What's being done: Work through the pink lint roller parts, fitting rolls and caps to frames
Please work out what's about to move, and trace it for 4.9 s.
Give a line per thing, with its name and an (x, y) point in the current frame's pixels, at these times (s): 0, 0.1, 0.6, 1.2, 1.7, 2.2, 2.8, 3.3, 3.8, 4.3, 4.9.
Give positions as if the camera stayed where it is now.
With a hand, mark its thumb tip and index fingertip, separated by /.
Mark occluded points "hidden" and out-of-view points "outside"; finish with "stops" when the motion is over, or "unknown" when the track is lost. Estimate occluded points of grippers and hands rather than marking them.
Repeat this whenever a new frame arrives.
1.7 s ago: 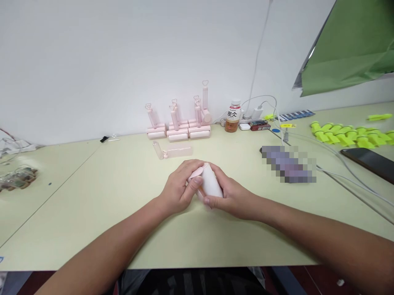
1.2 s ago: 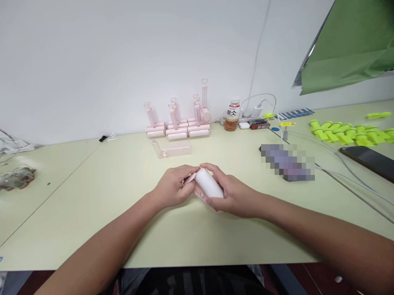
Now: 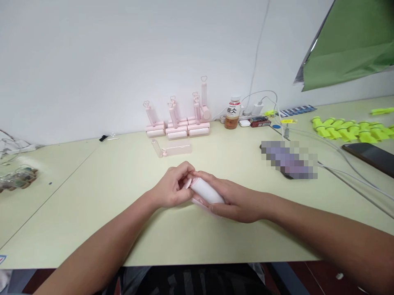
pink lint roller head with white roll: (206, 193) (207, 189) (204, 192) (204, 193) (206, 181) (212, 169) (213, 170) (213, 165) stops
clear pink handle with heart loop: (157, 148) (157, 148) (157, 148) (157, 148) (157, 148) (156, 146) (162, 153) (201, 180) (193, 173) (193, 176) (194, 179)
left hand: (193, 191)/(193, 182) (198, 192)/(199, 178) (207, 196)/(201, 184) (207, 196)/(199, 188) (189, 168)/(184, 161) (165, 150)/(148, 137) (171, 158)/(167, 160) (210, 169)/(211, 185) (194, 163)/(195, 171) (200, 170)/(198, 174) (193, 164)/(199, 177)
right hand: (208, 205)/(190, 175) (207, 203)/(190, 171) (206, 209)/(190, 176) (207, 210)/(190, 178) (206, 193)/(198, 163) (213, 172)/(210, 153) (216, 166)/(214, 151) (207, 184)/(211, 183) (208, 180)/(215, 182) (206, 188)/(217, 196) (207, 189)/(218, 197)

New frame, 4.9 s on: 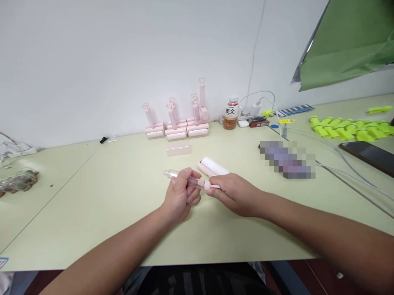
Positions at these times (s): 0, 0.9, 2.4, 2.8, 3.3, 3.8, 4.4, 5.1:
pink lint roller head with white roll: (212, 168) (212, 168) (213, 166) (213, 167) (212, 169) (210, 173) (210, 174) (198, 150)
left hand: (192, 165)/(198, 178) (190, 172)/(186, 178) (200, 174)/(202, 181) (200, 175)/(201, 184) (200, 175)/(199, 187) (199, 178)/(198, 190) (199, 180)/(198, 186) (193, 161)/(197, 170)
right hand: (206, 189)/(218, 198) (206, 178)/(213, 198) (214, 169)/(212, 152) (213, 173)/(209, 152) (211, 175)/(208, 153) (209, 179)/(207, 156) (208, 180)/(208, 156) (218, 161)/(206, 161)

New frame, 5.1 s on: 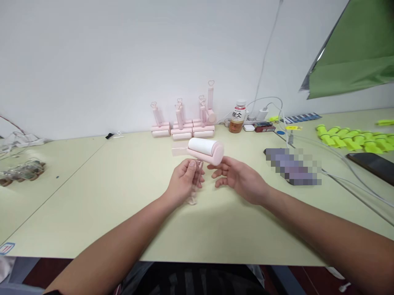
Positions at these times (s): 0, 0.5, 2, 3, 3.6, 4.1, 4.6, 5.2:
pink lint roller head with white roll: (205, 151) (223, 154) (222, 153) (195, 115) stops
clear pink handle with heart loop: (196, 179) (231, 186) (241, 179) (193, 99) stops
translucent pink roller cover: (180, 150) (189, 148) hidden hidden hidden hidden hidden hidden
pink lint roller frame with handle: (161, 125) (161, 125) (161, 125) (161, 125) (161, 125) (161, 125) (161, 124) (155, 132)
pink lint roller with cover: (161, 131) (161, 131) (161, 131) (161, 131) (161, 131) (161, 131) (161, 130) (152, 138)
left hand: (199, 161)/(202, 170) (187, 153)/(186, 144) (234, 176)/(234, 175) (194, 98)/(191, 97) (194, 91)/(187, 94) unknown
right hand: (224, 163)/(211, 162) (220, 163)/(216, 171) (224, 156)/(216, 170) (212, 169)/(209, 177) (210, 176)/(208, 181) (209, 178)/(208, 182) (210, 178)/(209, 181) (208, 181)/(208, 183)

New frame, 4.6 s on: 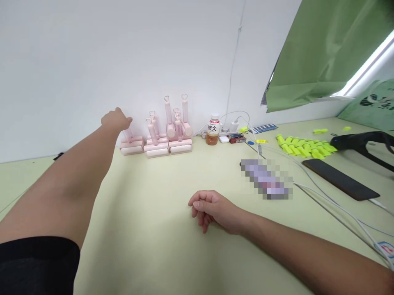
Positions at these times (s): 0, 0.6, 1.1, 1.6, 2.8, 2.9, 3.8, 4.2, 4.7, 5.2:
pink lint roller frame with handle: (132, 140) (123, 152) (192, 191) (198, 180) (230, 156) (234, 153) (177, 199) (183, 207) (192, 221) (204, 239)
pink lint roller with cover: (132, 147) (119, 161) (174, 219) (146, 184) (144, 192) stops
translucent pink roller cover: hidden hidden (194, 201) (199, 190) (191, 179) (196, 167) (197, 178) stops
white lint roll: hidden hidden hidden (198, 187) (218, 159) (221, 155) (164, 199) (190, 230) (189, 233) (185, 224)
left hand: (134, 120)/(122, 112) (113, 124)/(108, 124) (184, 156)/(176, 159) (146, 143)/(143, 143) (199, 182)/(190, 173) (196, 178)/(188, 169) (176, 205)/(170, 194) (194, 240)/(198, 226) (188, 230)/(190, 222) (194, 228)/(189, 220)
right hand: (192, 205)/(191, 208) (189, 209)/(190, 210) (195, 200)/(191, 176) (206, 188)/(200, 178) (234, 151)/(229, 152) (239, 147)/(234, 150) (194, 237)/(186, 229) (201, 245)/(199, 243) (205, 238)/(204, 248) (197, 234)/(202, 242)

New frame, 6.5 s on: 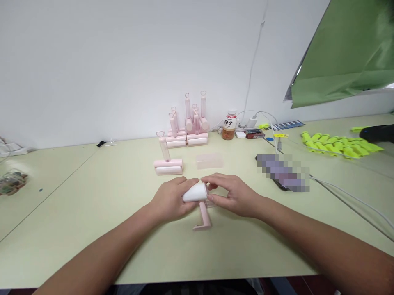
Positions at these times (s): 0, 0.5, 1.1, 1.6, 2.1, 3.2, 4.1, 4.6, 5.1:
white lint roll: (195, 193) (197, 194) (195, 167) (195, 167) (193, 165) (215, 166) (229, 155) (225, 155) (225, 154)
round pink end cap: (207, 191) (209, 191) (207, 193) (208, 195) (214, 183) hidden (216, 172) stops
left hand: (198, 200)/(202, 185) (196, 202)/(200, 186) (194, 158)/(204, 171) (195, 160)/(204, 172) (196, 157)/(197, 166) (227, 171)/(223, 165) (246, 194)/(228, 188) (241, 192)/(225, 187) (235, 191)/(220, 188)
right hand: (209, 196)/(199, 182) (212, 197)/(200, 186) (204, 185)/(200, 191) (204, 185)/(200, 191) (210, 185)/(204, 176) (221, 171)/(213, 164) (226, 154)/(227, 152) (224, 157)/(224, 153) (225, 159)/(223, 152)

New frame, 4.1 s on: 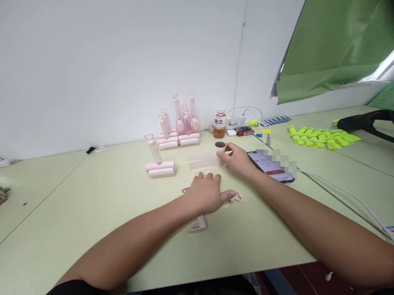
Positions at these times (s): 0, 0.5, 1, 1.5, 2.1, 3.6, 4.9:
pink lint roller frame with handle: (201, 221) (201, 221) (201, 221) (201, 221) (201, 221) (192, 196) (188, 204)
left hand: (237, 191)/(221, 186) (233, 189)/(218, 186) (227, 188)/(213, 187) (221, 178)/(213, 175) (196, 169)/(198, 156) (194, 188)/(190, 199) (197, 200)/(205, 194)
right hand: (218, 152)/(219, 150) (216, 156)/(216, 151) (217, 157)/(215, 151) (216, 159)/(215, 149) (217, 157)/(221, 146) (199, 203)/(200, 197) (196, 211)/(205, 206)

